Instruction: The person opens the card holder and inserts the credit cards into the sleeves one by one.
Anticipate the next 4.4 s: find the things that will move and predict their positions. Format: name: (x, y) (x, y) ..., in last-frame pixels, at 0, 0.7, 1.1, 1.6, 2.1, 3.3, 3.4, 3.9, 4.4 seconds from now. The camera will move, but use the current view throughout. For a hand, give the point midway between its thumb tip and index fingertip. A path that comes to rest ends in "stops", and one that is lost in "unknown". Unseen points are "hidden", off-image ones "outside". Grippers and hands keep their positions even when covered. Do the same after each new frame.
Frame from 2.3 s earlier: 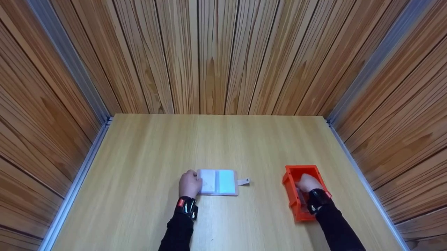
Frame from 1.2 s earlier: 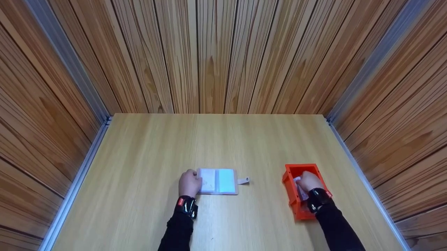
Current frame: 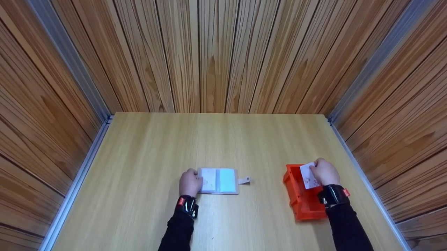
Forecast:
white credit card: (309, 176) (309, 168) (305, 164) (293, 160) (282, 159) (254, 164) (251, 165) (244, 169) (235, 172)
left hand: (202, 176) (202, 176) (202, 177) (202, 176) (202, 177) (202, 176) (202, 176) (203, 176) (213, 168)
right hand: (316, 168) (316, 161) (312, 157) (301, 152) (290, 150) (260, 157) (258, 157) (250, 161) (243, 164)

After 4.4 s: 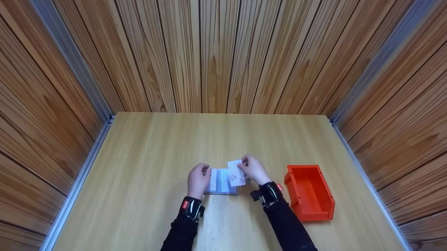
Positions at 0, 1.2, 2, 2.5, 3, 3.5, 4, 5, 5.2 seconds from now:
white credit card: (236, 173) (226, 175) (219, 176) (214, 178) (213, 179) (214, 179) (216, 179) stops
left hand: (213, 169) (224, 171) (217, 172) (212, 174) (211, 175) (212, 176) (214, 176) stops
right hand: (243, 165) (235, 168) (240, 172) (240, 176) stops

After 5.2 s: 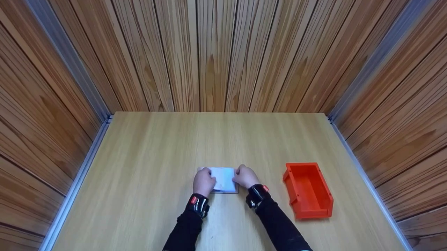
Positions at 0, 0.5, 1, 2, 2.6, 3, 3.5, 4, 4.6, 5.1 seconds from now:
left hand: (216, 176) (217, 177) (221, 178) (224, 180) (224, 180) (215, 174) (204, 174) (200, 174) (200, 180) (201, 179)

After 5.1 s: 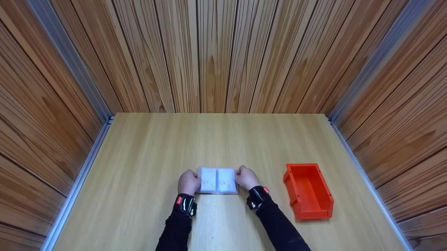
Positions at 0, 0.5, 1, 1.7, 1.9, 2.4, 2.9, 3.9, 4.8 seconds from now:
pink card holder with snap strap: (217, 181) (218, 180) (219, 180) (221, 180) (224, 180) (225, 179) stops
left hand: (201, 180) (203, 176) (209, 172) (219, 171) (222, 172) (225, 176) (228, 177) (229, 180) (230, 181)

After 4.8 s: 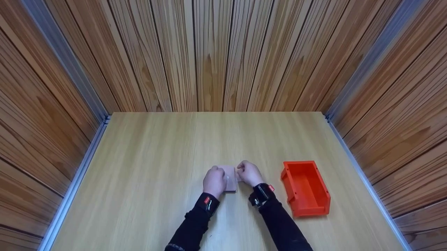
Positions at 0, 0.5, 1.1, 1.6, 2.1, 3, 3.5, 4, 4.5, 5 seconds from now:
right hand: (243, 171) (251, 168) (252, 176) (252, 177) (248, 176) (234, 176) stops

